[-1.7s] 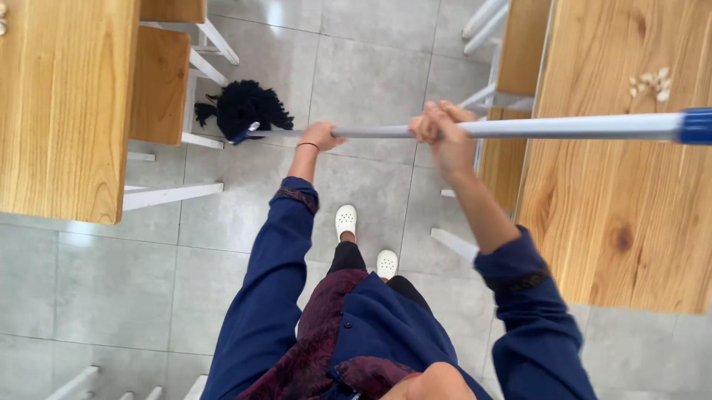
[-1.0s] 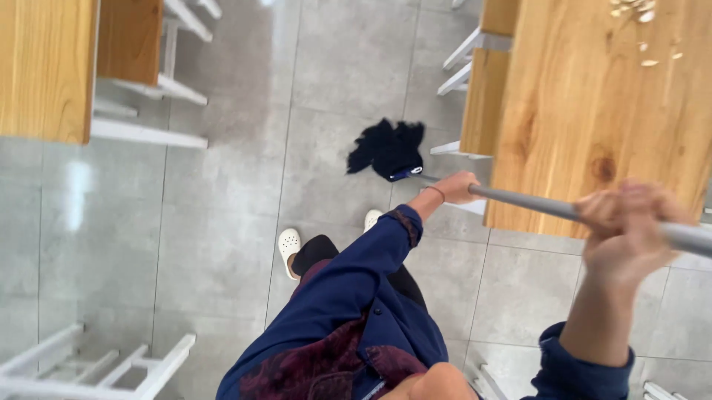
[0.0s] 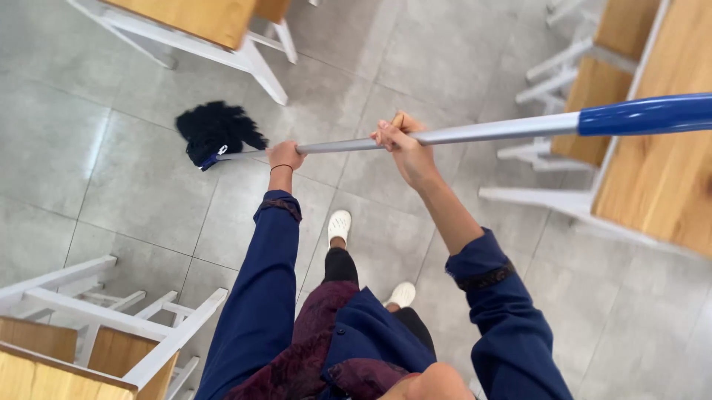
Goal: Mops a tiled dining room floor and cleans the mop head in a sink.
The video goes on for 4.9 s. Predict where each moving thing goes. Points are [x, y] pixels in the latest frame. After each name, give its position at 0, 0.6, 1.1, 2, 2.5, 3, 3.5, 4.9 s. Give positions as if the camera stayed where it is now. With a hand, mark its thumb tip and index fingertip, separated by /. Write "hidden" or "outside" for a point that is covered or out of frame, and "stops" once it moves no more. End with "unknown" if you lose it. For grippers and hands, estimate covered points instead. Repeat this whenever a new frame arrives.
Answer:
black string mop with silver and blue handle: [317, 148] [579, 340] [525, 232] [449, 202] [414, 136] [306, 157] [295, 168] [424, 337]
left hand: [309, 151]/[300, 150] [535, 312]/[532, 311] [501, 225]/[496, 223] [438, 208]/[434, 209] [410, 141]/[410, 142] [301, 160]/[301, 160] [286, 172]/[273, 170] [420, 311]/[412, 308]
right hand: [389, 123]/[401, 138] outside outside [617, 243]/[631, 268] [530, 163]/[541, 192] [395, 127]/[404, 142] [339, 153]/[352, 167] outside

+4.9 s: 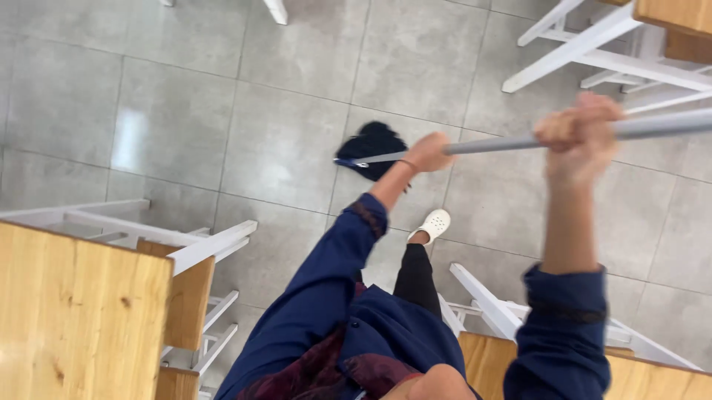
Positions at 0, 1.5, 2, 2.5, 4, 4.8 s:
black string mop with silver and blue handle: [459, 148] [649, 336] [485, 212] [458, 207] [447, 242] [312, 174]
left hand: [453, 154]/[444, 155] [608, 314]/[603, 313] [458, 196]/[456, 197] [444, 195]/[442, 194] [440, 216]/[440, 218] [322, 168]/[322, 169]
right hand: [593, 105]/[582, 127] outside [681, 286]/[660, 299] [577, 266]/[578, 289] [551, 339]/[560, 367] [395, 153]/[398, 170]

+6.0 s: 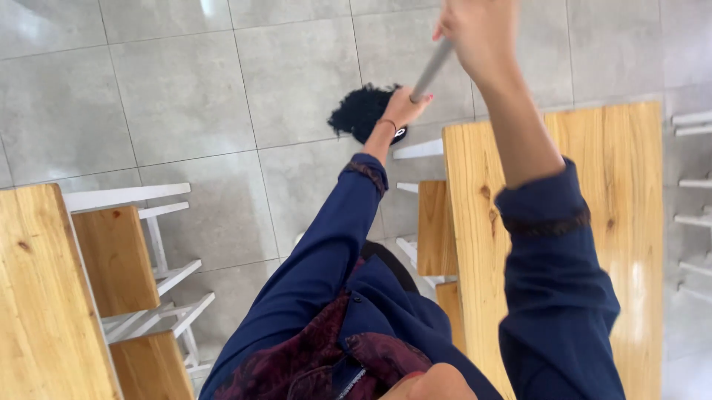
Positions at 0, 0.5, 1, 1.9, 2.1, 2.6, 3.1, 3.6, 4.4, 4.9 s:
black string mop with silver and blue handle: [423, 84] [282, 171] [212, 253] [486, 334] [474, 357] outside outside outside outside outside
left hand: [430, 98]/[418, 106] [300, 169]/[291, 177] [229, 236]/[226, 239] [469, 294]/[459, 293] [461, 309]/[449, 305] [321, 358]/[318, 356] [333, 369]/[331, 369] [488, 399]/[484, 397] [292, 395]/[289, 392] outside
right hand: outside/[450, 11] [260, 112]/[268, 134] [171, 264]/[217, 259] outside outside outside outside outside outside outside

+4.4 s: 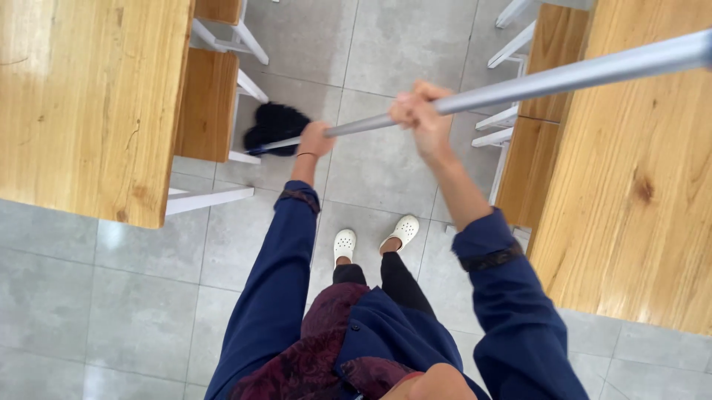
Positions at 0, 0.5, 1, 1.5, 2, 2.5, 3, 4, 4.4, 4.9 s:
black string mop with silver and blue handle: [343, 130] [373, 162] [331, 187] [339, 220] [304, 200] [263, 125] [245, 136] [277, 156] [391, 210] [519, 312]
left hand: [339, 134]/[336, 134] [373, 161]/[370, 163] [334, 177]/[335, 175] [364, 202]/[363, 202] [328, 208]/[323, 192] [161, 196]/[145, 174] [171, 202]/[150, 173] [313, 186]/[309, 160] [392, 199]/[384, 202] [497, 286]/[489, 284]
right hand: [411, 94]/[428, 113] [442, 153]/[466, 175] [391, 218]/[401, 237] [365, 266]/[384, 292] [383, 150]/[406, 185] [293, 10]/[310, 39] [290, 37]/[308, 79] [211, 98]/[239, 125] [446, 210]/[465, 245] [653, 397]/outside

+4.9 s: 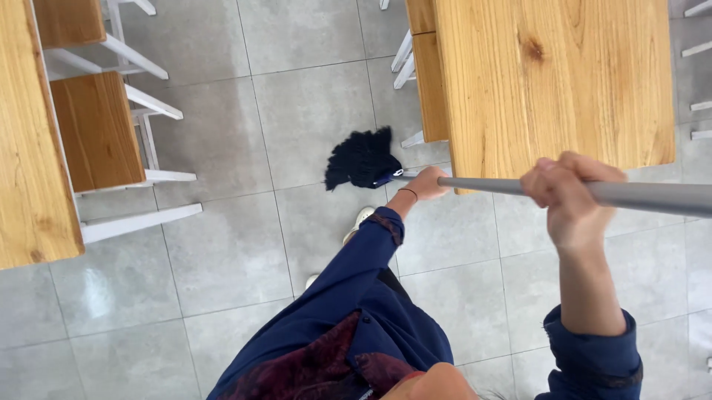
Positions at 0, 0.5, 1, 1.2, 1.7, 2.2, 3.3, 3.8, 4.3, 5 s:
black string mop with silver and blue handle: [454, 182] [328, 260] [279, 290] [347, 289] [577, 362] [451, 288] [283, 294] [235, 328] [351, 350] outside
left hand: [446, 184]/[440, 186] [331, 243]/[327, 241] [281, 270]/[272, 269] [339, 263]/[336, 260] [543, 317]/[537, 321] [433, 258]/[430, 258] [299, 256]/[299, 257] [241, 309]/[237, 303] [346, 326]/[334, 317] [555, 394]/[552, 399]
right hand: [547, 164]/[561, 201] [405, 273]/[418, 288] [329, 282]/[347, 299] [446, 323]/[461, 340] outside [634, 396]/outside [337, 345]/[360, 361] [327, 309]/[338, 314] [453, 383]/[452, 394] outside

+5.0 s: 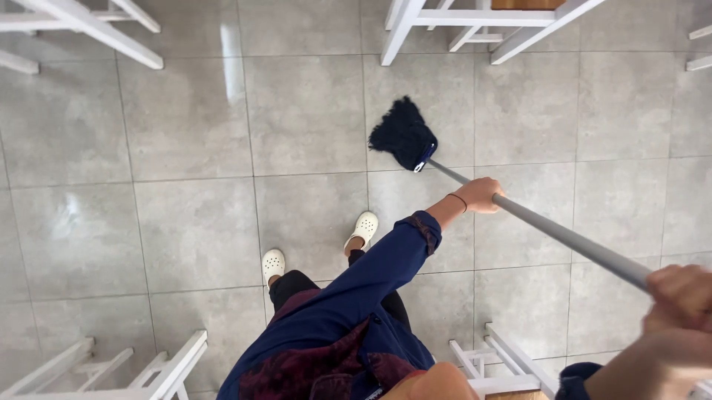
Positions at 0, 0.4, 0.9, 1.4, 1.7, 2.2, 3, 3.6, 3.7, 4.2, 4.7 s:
black string mop with silver and blue handle: [506, 203] [392, 189] [109, 202] [176, 239] [385, 275] [405, 273] outside [180, 350] [204, 354] outside outside
left hand: [491, 206]/[487, 209] [376, 196]/[372, 196] [140, 199]/[125, 194] [221, 202]/[217, 217] [387, 229]/[381, 237] [435, 247]/[430, 252] [232, 338]/[226, 337] [193, 318]/[185, 318] [215, 313]/[208, 316] [472, 378]/[478, 374] outside

